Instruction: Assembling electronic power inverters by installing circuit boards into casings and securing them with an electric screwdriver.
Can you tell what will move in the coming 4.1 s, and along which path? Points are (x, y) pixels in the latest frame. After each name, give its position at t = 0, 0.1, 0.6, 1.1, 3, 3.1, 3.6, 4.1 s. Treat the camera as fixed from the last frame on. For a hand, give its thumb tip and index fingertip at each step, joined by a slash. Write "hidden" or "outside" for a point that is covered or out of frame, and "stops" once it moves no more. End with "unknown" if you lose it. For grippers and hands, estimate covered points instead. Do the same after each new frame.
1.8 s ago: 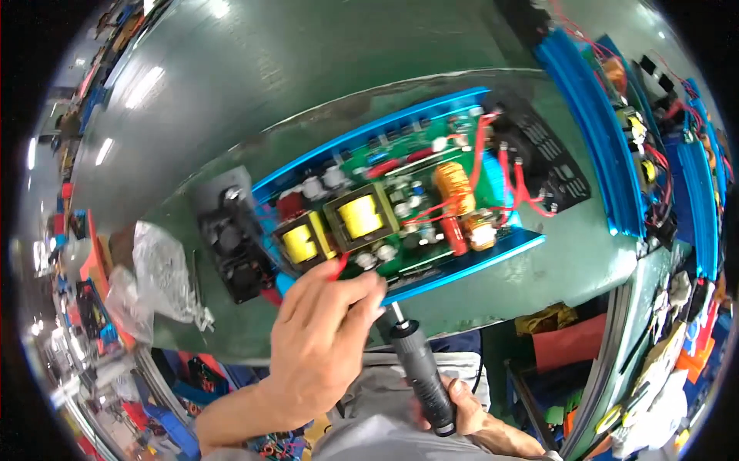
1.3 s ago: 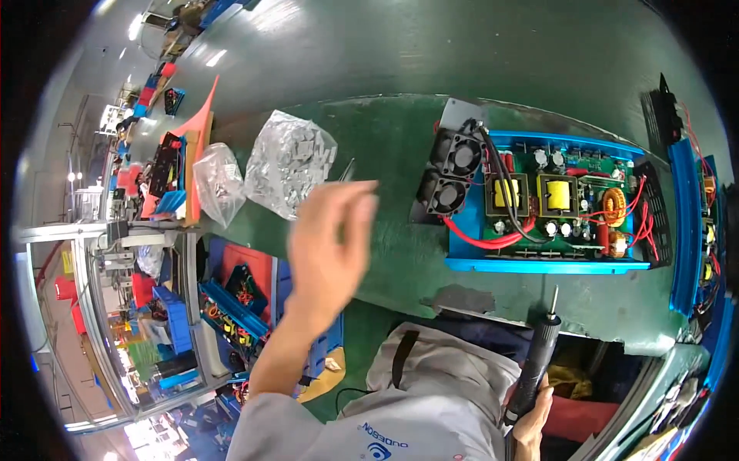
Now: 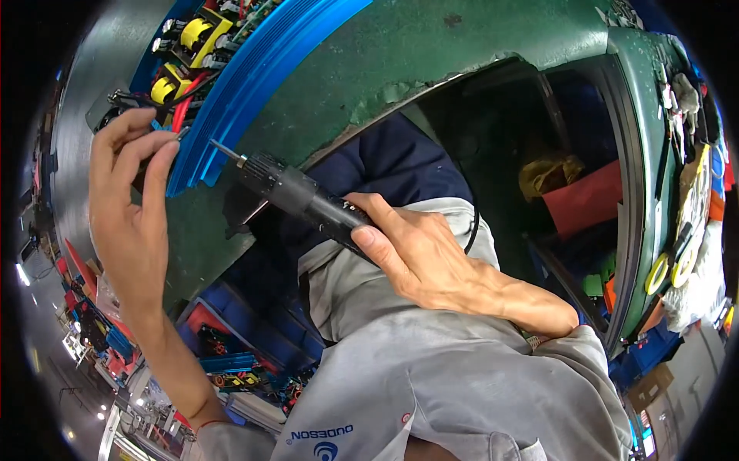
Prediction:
black electric screwdriver: (309, 203) (307, 202) (302, 200) (336, 234) (403, 206) (451, 172) outside outside
blue power inverter: (225, 58) (225, 58) (225, 58) (244, 31) (189, 14) (221, 20) (268, 2) (285, 9)
left hand: (162, 150)/(160, 139) (158, 149)/(159, 139) (166, 149)/(170, 132) (185, 163)/(177, 159) (158, 57)/(152, 57) (184, 1)/(170, 29) (196, 9)/(197, 67) (255, 61)/(329, 76)
right hand: (359, 235)/(351, 201) (355, 235)/(350, 202) (351, 230)/(343, 198) (376, 230)/(349, 255) (447, 222)/(403, 229) (498, 198)/(434, 194) (549, 32)/(558, 8) (457, 6)/outside

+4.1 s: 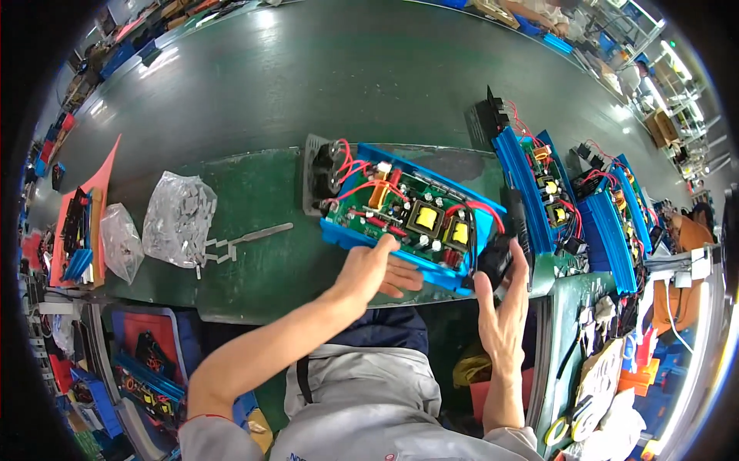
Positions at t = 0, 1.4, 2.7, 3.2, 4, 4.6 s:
black electric screwdriver: (518, 228) hidden hidden (493, 312) (414, 317) (429, 345)
metal tweezers: (263, 233) (192, 279) (326, 253) (363, 223) (378, 214) (392, 266)
small metal clamp strip: hidden hidden (385, 262) (390, 230) (413, 237) (431, 243)
left hand: (390, 239)/(408, 267) (195, 277)/(195, 267) (347, 259)/(339, 248) (372, 225)/(373, 213) (391, 219)/(392, 207) (411, 254)/(418, 241)
right hand: (484, 276)/(510, 243) (251, 248)/(248, 243) (487, 274)/(498, 258) (466, 352)/(471, 333) (440, 345)/(415, 340) (460, 345)/(405, 366)

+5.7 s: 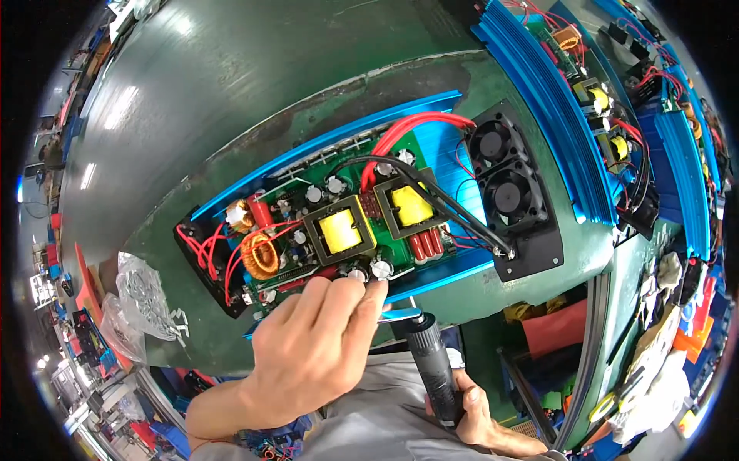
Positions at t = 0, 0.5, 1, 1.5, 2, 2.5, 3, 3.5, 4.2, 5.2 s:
black electric screwdriver: (433, 366) (436, 365) (466, 346) (441, 346) (403, 350) (392, 351) (389, 351) (387, 346) (420, 361) (420, 366)
metal tweezers: (395, 315) (396, 346) (301, 348) (235, 342) stops
left hand: (358, 313)/(369, 287) (364, 317)/(372, 291) (302, 323)/(291, 312) (181, 311)/(178, 310) (137, 286)/(139, 270) (300, 271)/(309, 251) (308, 256)/(315, 245) (311, 255)/(315, 248) (339, 289)/(320, 283) (338, 321)/(347, 294)
right hand: (473, 393)/(429, 386) (471, 382)/(428, 380) (491, 363)/(455, 347) (461, 365)/(438, 354) (435, 376)/(417, 348) (430, 373)/(405, 352) (430, 376)/(403, 356) (427, 374)/(403, 354) (459, 362)/(395, 381) (464, 386)/(411, 376)

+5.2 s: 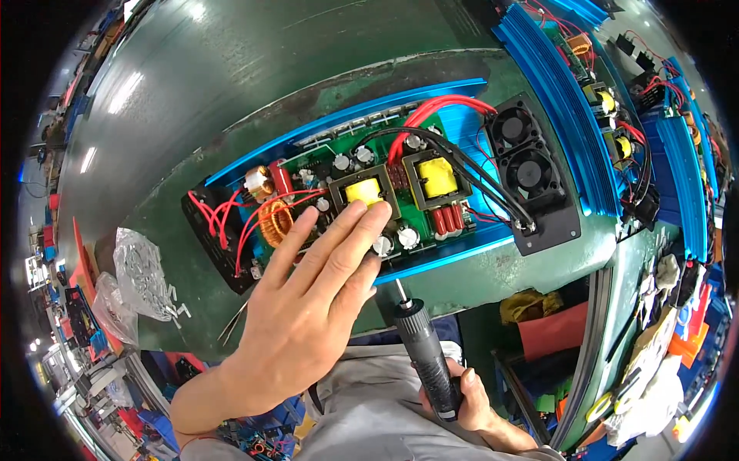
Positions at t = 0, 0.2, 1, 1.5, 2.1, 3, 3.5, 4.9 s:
black electric screwdriver: (425, 355) (426, 355) (475, 330) (398, 337) (387, 335) (413, 356) (445, 334) (373, 342)
blue power inverter: (375, 190) (378, 191) (365, 194) (365, 194) (365, 194) (374, 175) (354, 186) (354, 186)
left hand: (350, 298)/(362, 268) (353, 294)/(363, 266) (195, 301)/(188, 297) (160, 290)/(157, 283) (296, 239)/(304, 223) (319, 294)/(344, 263) (266, 290)/(263, 262) (279, 244)/(285, 232)
right hand: (471, 374)/(413, 366) (471, 371)/(415, 368) (501, 347)/(460, 333) (431, 367)/(414, 341) (423, 365)/(407, 337) (452, 357)/(392, 368) (471, 349)/(431, 342) (411, 366)/(393, 340)

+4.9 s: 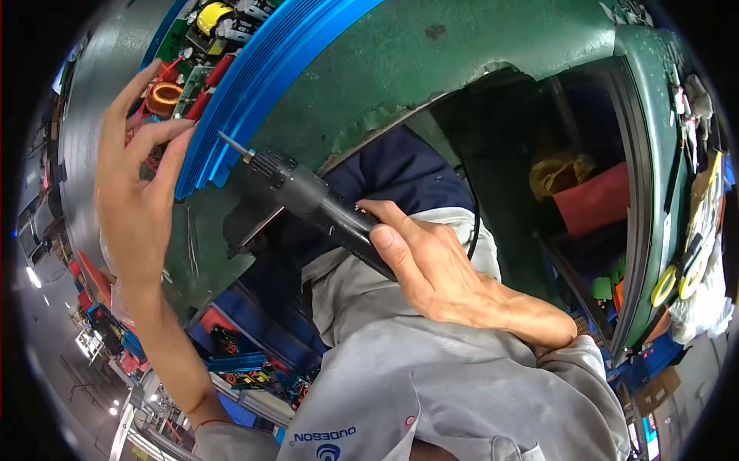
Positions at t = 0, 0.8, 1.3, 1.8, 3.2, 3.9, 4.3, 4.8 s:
black electric screwdriver: (323, 210) (357, 233) (358, 236) (364, 240) (438, 172) (424, 166) (456, 169) (537, 87)
blue power inverter: (231, 58) (217, 39) (199, 42) (185, 41) (74, 167) (47, 232) stops
blue power inverter: outside outside outside outside outside (171, 19) (148, 37) (189, 12)
left hand: (172, 132)/(175, 119) (197, 149)/(188, 145) (195, 181)/(203, 147) (208, 170)/(204, 125) (89, 198)/(78, 195) (112, 50)/(143, 54) (120, 59)/(134, 61) (111, 88)/(129, 82)
right hand: (378, 230)/(360, 206) (403, 222)/(351, 266) (411, 223)/(357, 267) (398, 230)/(359, 262) (480, 185)/(451, 218) (463, 191)/(438, 209) (498, 185)/(455, 179) (532, 157)/(545, 116)

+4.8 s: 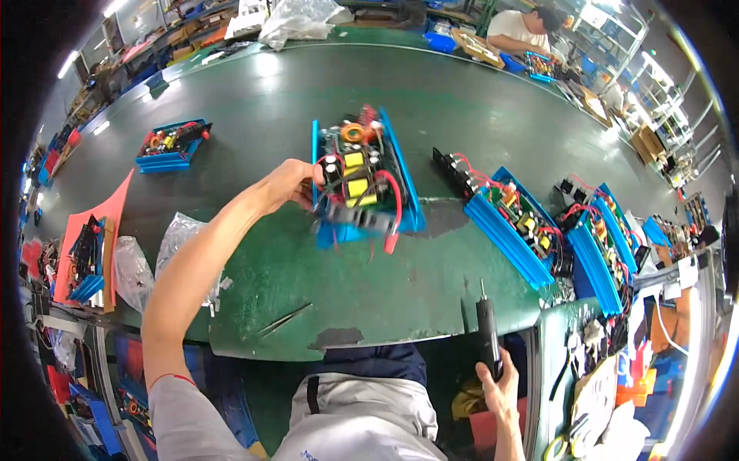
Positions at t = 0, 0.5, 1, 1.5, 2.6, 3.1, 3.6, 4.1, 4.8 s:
black electric screwdriver: (488, 338) (497, 308) (501, 286) (519, 298) stops
blue power inverter: (360, 179) (374, 282) (387, 257) (386, 256) (387, 257) (369, 259) (380, 257) (375, 265) (392, 276)
left hand: (317, 178)/(321, 188) (353, 239)/(343, 232) (349, 197)/(331, 200) (306, 260)/(293, 233) (354, 330)/(368, 330) (308, 246)/(288, 225) (359, 312)/(358, 299) (354, 311)/(349, 302) (274, 333)/(271, 323)
right hand: (476, 366)/(487, 351) (489, 332)/(507, 318) (495, 307)/(513, 293) (479, 294)/(500, 268) (311, 259)/(278, 235) (392, 259)/(384, 254) (466, 250)/(481, 249) (458, 260)/(461, 244) (430, 307)/(421, 295)

